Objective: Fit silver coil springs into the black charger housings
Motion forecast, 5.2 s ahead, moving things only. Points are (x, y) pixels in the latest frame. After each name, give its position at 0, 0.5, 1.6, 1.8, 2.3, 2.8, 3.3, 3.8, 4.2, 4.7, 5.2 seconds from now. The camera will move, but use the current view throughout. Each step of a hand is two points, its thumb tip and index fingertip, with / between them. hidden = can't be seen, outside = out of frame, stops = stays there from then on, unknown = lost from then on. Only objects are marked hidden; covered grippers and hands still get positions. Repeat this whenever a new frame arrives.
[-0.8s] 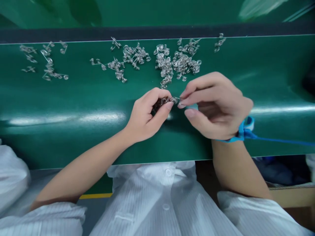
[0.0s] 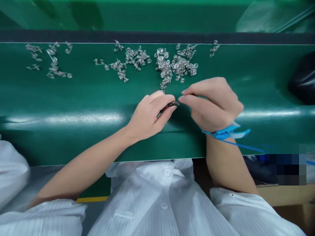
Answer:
black charger housing: (303, 80) (303, 80) (303, 80) (303, 80) (303, 80) (303, 80) (303, 80) (303, 80) (303, 80) (303, 80) (290, 84)
bunch of silver coil springs: (171, 104) (168, 99) (162, 96) (168, 98) (175, 105) (167, 102) (171, 100) (168, 102) (158, 100) hidden hidden
left hand: (175, 107)/(175, 107) (168, 101)/(170, 101) (167, 95)/(168, 94) (170, 99)/(175, 95) (172, 106)/(179, 103) (173, 102)/(171, 102) (170, 106)/(172, 106) (171, 104)/(168, 104) (167, 100)/(166, 104) (157, 96)/(151, 71) (166, 102)/(157, 82)
right hand: (186, 100)/(177, 105) (183, 95)/(178, 95) (173, 107)/(172, 107) (184, 88)/(172, 97) (178, 106)/(173, 98) (179, 100)/(174, 104) (177, 97)/(172, 99) (180, 100)/(171, 104) (183, 101)/(175, 107) (207, 76)/(201, 69) (310, 82)/(302, 77)

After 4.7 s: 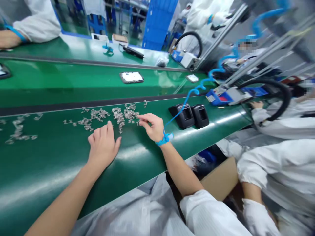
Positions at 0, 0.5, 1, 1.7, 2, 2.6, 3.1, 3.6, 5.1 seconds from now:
black charger housing: (182, 116) (181, 117) (146, 148) (135, 148) (136, 147) (137, 147) (134, 151) (49, 168) (51, 169)
black charger housing: (200, 116) (200, 116) (200, 116) (200, 116) (200, 116) (200, 116) (200, 116) (192, 116) (125, 166)
left hand: (119, 136)/(112, 122) (125, 139)/(117, 128) (145, 179)/(150, 158) (142, 168)/(137, 159) (141, 164)/(138, 158) (141, 161)/(139, 156) (135, 176)/(132, 163) (85, 192)/(75, 177) (142, 204)/(134, 166)
right hand: (142, 120)/(138, 118) (188, 114)/(185, 112) (155, 132)/(149, 136) (138, 135)/(137, 139) (139, 136)/(135, 139) (141, 137)/(136, 140) (172, 117)/(178, 111) (181, 120)/(194, 112) (129, 152)/(127, 153)

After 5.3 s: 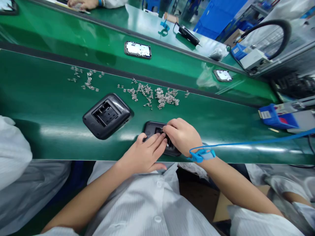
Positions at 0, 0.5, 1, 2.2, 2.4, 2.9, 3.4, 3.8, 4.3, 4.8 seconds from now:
black charger housing: (161, 138) (160, 138) (160, 138) (76, 119) (72, 121) stops
black charger housing: hidden hidden hidden (267, 121) (267, 121) (255, 117) (174, 133) (173, 136) (171, 137) (170, 136)
left hand: (168, 168)/(165, 141) (167, 165)/(164, 140) (166, 164)/(165, 139) (116, 123)/(97, 108) (152, 128)/(148, 119) (155, 132)/(152, 129) (169, 164)/(171, 142) (169, 162)/(169, 144) (171, 156)/(167, 146) (173, 155)/(168, 145)
right hand: (166, 128)/(165, 132) (168, 130)/(164, 130) (168, 129)/(163, 130) (160, 104)/(157, 105) (180, 96)/(175, 95) (242, 106)/(243, 110) (169, 127)/(166, 130) (178, 127)/(172, 126) (173, 127)/(172, 130) (174, 130)/(168, 133)

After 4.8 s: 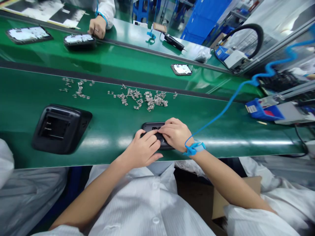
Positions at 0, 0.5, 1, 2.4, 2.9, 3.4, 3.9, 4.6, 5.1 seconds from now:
black charger housing: (157, 136) (120, 140) (103, 130) stops
left hand: (162, 154)/(158, 145) (128, 166)/(124, 146) (143, 142)/(139, 129) (176, 113)/(173, 117) (175, 111)/(171, 115) (176, 115)/(172, 116) (173, 113)/(172, 115) (177, 118)/(172, 119) (176, 115)/(172, 117)
right hand: (161, 130)/(157, 133) (166, 106)/(168, 102) (165, 109)/(163, 107) (176, 95)/(176, 92) (176, 97)/(178, 97) (174, 98)/(176, 97) (174, 98)/(171, 98) (174, 98)/(171, 96) (191, 93)/(188, 93)

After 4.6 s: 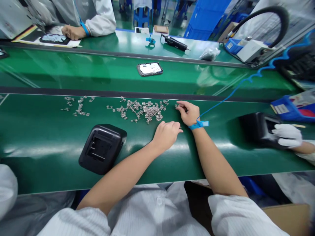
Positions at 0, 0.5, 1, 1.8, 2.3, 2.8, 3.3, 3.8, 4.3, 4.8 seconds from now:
black charger housing: (261, 129) (261, 129) (243, 132) (182, 136) (183, 139) (184, 135) (187, 135) (186, 135) (177, 146) (79, 153)
left hand: (182, 129)/(176, 130) (181, 126)/(176, 129) (172, 129)/(179, 131) (180, 128)/(176, 123) (179, 129)/(174, 122) (179, 128)/(176, 125) (180, 127)/(177, 127) (181, 126)/(177, 126) (161, 140)/(156, 136) (72, 145)/(67, 158)
right hand: (178, 106)/(175, 104) (197, 99)/(194, 99) (241, 105)/(241, 111) (194, 123)/(191, 123) (189, 124)/(185, 124) (190, 124)/(187, 127) (191, 125)/(186, 127) (190, 125)/(187, 126) (182, 118)/(184, 116) (136, 121)/(135, 124)

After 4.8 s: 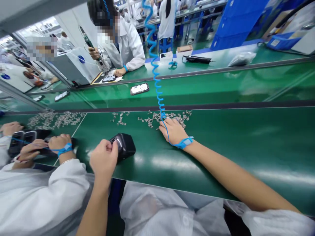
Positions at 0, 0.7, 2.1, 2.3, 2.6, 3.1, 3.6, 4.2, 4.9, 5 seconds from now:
left hand: (118, 141)/(114, 149) (164, 127)/(165, 128) (165, 129)/(166, 132) (163, 127)/(164, 131) (162, 126)/(162, 132) (164, 126)/(165, 129) (164, 129)/(165, 133) (165, 129)/(166, 130) stops
right hand: (162, 128)/(161, 131) (169, 127)/(168, 128) (171, 128)/(168, 129) (170, 130)/(167, 132) (168, 135)/(167, 139) (168, 129)/(168, 127) (171, 126)/(170, 126) (170, 129)/(169, 128) stops

